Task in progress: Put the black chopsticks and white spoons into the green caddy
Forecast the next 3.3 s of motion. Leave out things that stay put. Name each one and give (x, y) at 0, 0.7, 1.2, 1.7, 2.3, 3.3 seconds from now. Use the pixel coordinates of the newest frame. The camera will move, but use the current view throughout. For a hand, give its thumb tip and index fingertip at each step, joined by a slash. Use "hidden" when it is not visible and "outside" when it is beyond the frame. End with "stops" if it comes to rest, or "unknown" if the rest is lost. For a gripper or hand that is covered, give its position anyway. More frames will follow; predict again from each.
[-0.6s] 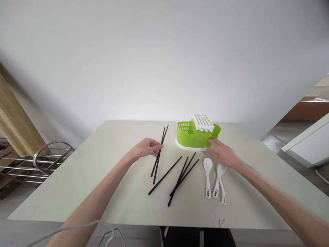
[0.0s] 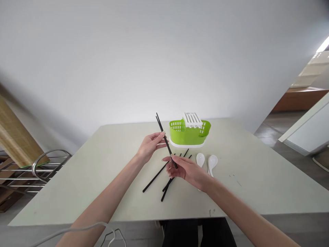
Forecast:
pair of black chopsticks: (167, 141) (177, 137) (185, 136) (165, 105) (174, 116) (173, 118)
left hand: (166, 133)/(167, 137) (175, 133)/(176, 135) (180, 126)/(179, 128) (160, 97)/(159, 100) (175, 113)/(171, 114) (176, 163)/(169, 163)
right hand: (172, 155)/(165, 162) (190, 157)/(182, 161) (199, 157)/(189, 161) (240, 162)/(232, 163) (238, 168)/(232, 170) (237, 169)/(233, 171)

